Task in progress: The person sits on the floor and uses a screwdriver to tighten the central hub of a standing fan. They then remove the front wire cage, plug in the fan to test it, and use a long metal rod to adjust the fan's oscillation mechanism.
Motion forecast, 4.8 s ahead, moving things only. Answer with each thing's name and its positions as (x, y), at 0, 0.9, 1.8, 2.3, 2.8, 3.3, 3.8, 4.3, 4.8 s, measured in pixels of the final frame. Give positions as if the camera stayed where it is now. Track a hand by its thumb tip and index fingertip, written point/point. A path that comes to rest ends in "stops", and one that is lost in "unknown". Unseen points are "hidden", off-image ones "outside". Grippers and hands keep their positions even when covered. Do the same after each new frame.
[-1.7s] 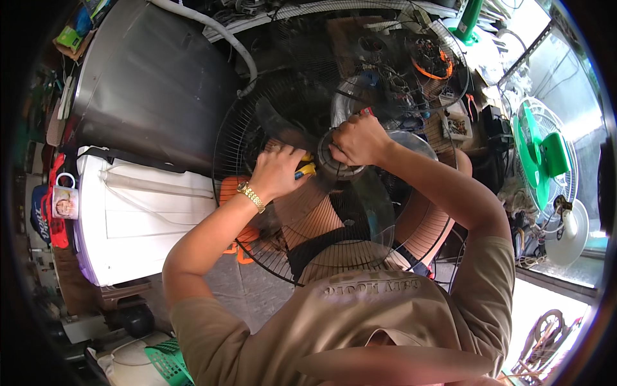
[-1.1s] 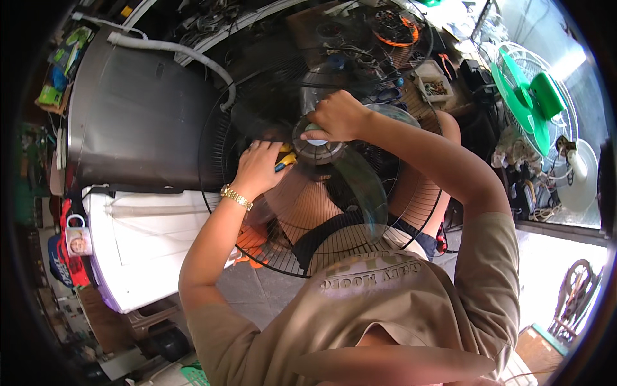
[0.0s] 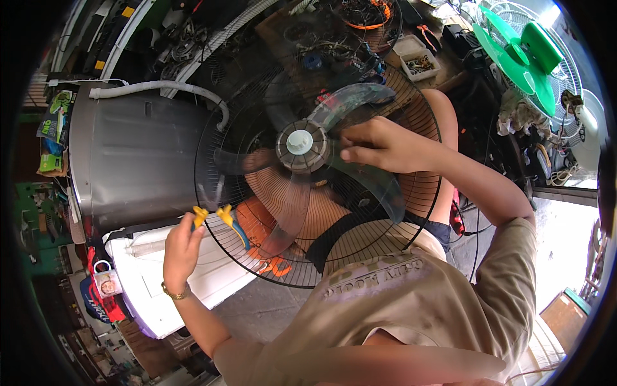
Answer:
yellow and blue handled pliers: (214, 214) (399, 98) (379, 150) (354, 139) (368, 147) (364, 134) (359, 135) (373, 148) (358, 145)
left hand: (202, 227)/(197, 219) (312, 141)/(303, 128) (310, 140)/(300, 130) (314, 138)/(303, 130) stops
right hand: (346, 156)/(353, 150) (411, 130)/(391, 105) (399, 167)/(382, 154) (371, 158)/(358, 145) (379, 155)/(372, 142) (378, 155)/(377, 131) (364, 155)/(374, 130) (385, 166)/(376, 144) (382, 161)/(361, 145)

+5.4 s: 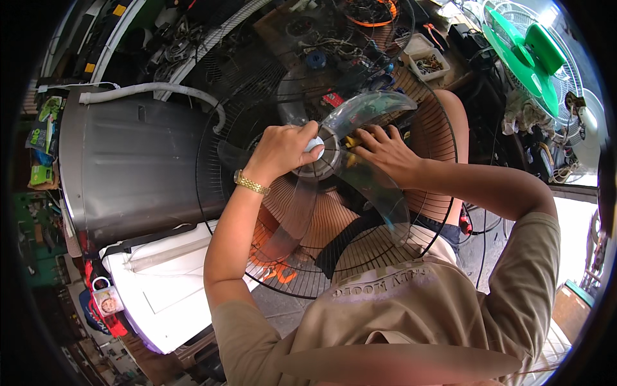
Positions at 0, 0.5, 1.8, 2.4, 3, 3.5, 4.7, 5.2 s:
yellow and blue handled pliers: (353, 149) (351, 148) (348, 147) (348, 150) (349, 150) (351, 151) (345, 182) (341, 189)
left hand: (322, 146)/(305, 138) (322, 146)/(306, 136) (321, 150)/(317, 139) (325, 137)/(304, 129) (319, 139)/(314, 138) (321, 144)/(310, 129) (338, 186)/(373, 181) (343, 186)/(370, 189)
right hand: (382, 172)/(357, 149) (365, 162)/(362, 136) (357, 163)/(354, 135) (356, 165)/(355, 137) (360, 165)/(354, 136) (357, 164)/(356, 137) (374, 199)/(355, 170) (293, 168)/(318, 141)

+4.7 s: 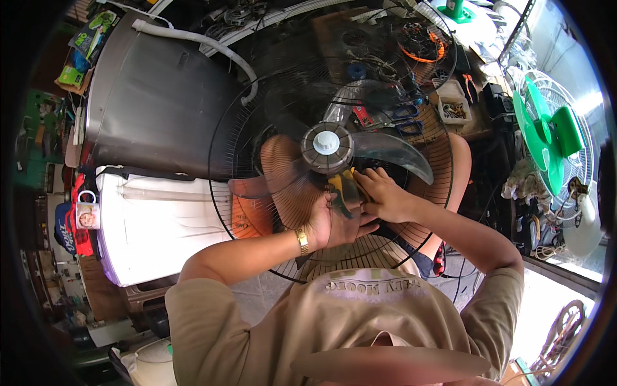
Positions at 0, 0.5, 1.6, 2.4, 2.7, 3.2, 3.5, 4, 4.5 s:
black wire front fan cage: (362, 56) (362, 56) (362, 56) (362, 56) (362, 56) (380, 41) (387, 31) (573, 150) (581, 139)
left hand: (337, 185)/(369, 190) (342, 185)/(364, 196) (350, 194)/(364, 198) (349, 191)/(363, 196) stops
right hand: (364, 207)/(357, 176) (303, 155)/(334, 140) (327, 155)/(328, 133) (319, 145)/(333, 133) (470, 94)/(470, 93) (434, 76)/(427, 78) (435, 76)/(429, 71) (565, 229)/(562, 204) (581, 170)/(576, 165)

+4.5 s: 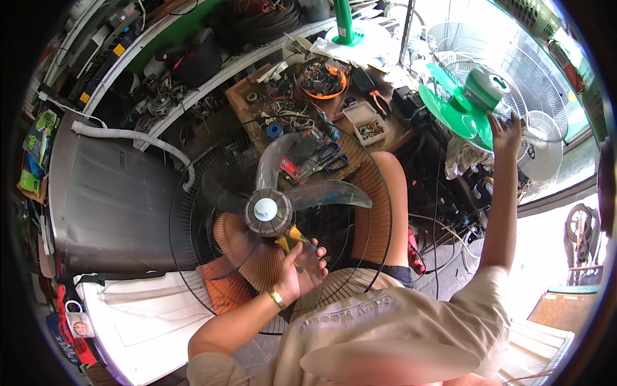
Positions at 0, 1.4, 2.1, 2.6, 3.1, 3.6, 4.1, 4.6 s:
yellow and blue handled pliers: (290, 239) (286, 241) (290, 243) (295, 238) (301, 235) stops
black wire front fan cage: (494, 92) (422, 90) stops
dark driver with long metal shaft: hidden (463, 195) (497, 183) (248, 111) (129, 228) (114, 217) (118, 230) (135, 233)
left hand: (298, 243)/(313, 244) (289, 244)/(305, 251) (300, 245)/(316, 248) (307, 240)/(322, 243) (314, 236)/(328, 241) stops
right hand: (511, 115)/(506, 113) (452, 208)/(461, 202) (491, 179)/(496, 171) (241, 12)/(230, 30) (78, 231)/(86, 226) (62, 226)/(74, 217) (71, 237)/(77, 226) (107, 247)/(108, 235)

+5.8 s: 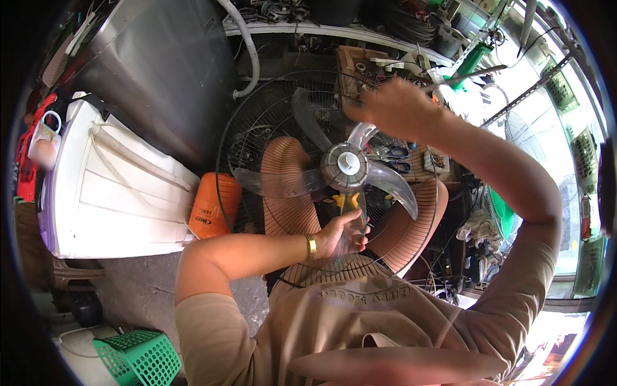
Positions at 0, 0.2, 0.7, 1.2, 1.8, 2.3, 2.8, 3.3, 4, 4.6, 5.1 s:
dark driver with long metal shaft: (410, 96) (344, 96) (476, 145) (458, 255) hidden hidden hidden hidden hidden hidden hidden
left hand: (359, 209)/(366, 220) (358, 209)/(366, 220) (350, 209)/(359, 221) (350, 210)/(360, 222) (356, 209)/(365, 221) (360, 209)/(367, 222) (362, 207)/(368, 220) (360, 206)/(365, 221) (362, 207)/(367, 223) (338, 199)/(367, 220) (363, 215)/(367, 221)
right hand: (370, 116)/(345, 108) (347, 109)/(317, 90) (483, 166)/(485, 159) (459, 260)/(462, 256) (344, 175)/(353, 151) (336, 158)/(358, 160) (343, 151)/(356, 157) (338, 157)/(353, 153) (338, 155)/(351, 154) (341, 161)/(355, 156) (329, 154)/(357, 157)

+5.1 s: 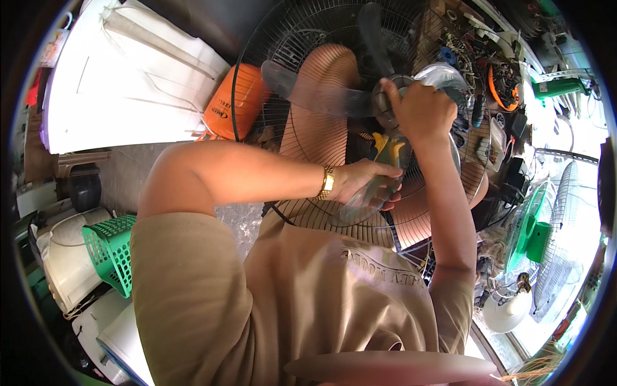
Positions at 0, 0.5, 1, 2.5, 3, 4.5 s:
yellow and blue handled pliers: (388, 148) (389, 145) (382, 142) (387, 150) (390, 147) (411, 143)
left hand: (399, 171)/(399, 179) (400, 169)/(397, 178) (383, 140)/(394, 174) (374, 157)/(379, 178) (373, 168)/(373, 181) (327, 136)/(342, 101)
right hand: (388, 84)/(418, 103) (403, 86)/(415, 95) (439, 107)/(445, 109) (406, 166)/(409, 154) (392, 177)/(412, 148) (392, 167)/(408, 139)

